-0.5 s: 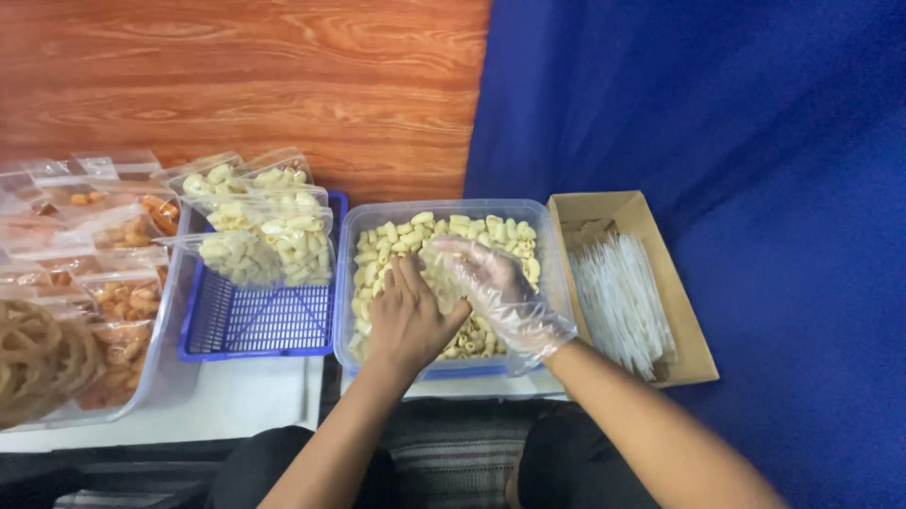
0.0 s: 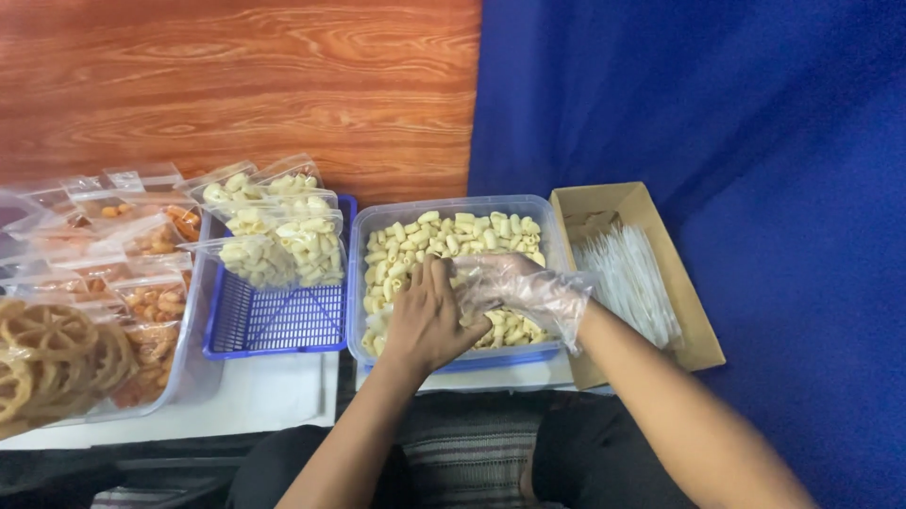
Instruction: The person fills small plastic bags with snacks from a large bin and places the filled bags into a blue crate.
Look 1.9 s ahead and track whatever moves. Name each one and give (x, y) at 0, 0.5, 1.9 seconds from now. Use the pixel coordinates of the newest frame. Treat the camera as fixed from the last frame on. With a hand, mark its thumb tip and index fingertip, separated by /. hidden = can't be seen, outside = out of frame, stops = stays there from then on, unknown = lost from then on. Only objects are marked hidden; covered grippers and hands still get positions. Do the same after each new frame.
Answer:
small clear plastic bag of pale snacks: (459, 294) (464, 315) (388, 317)
left hand: (490, 328)/(451, 285) (501, 358)/(453, 304) (414, 347)/(367, 312)
right hand: (466, 308)/(446, 263) (465, 344)/(441, 294) (464, 343)/(481, 318)

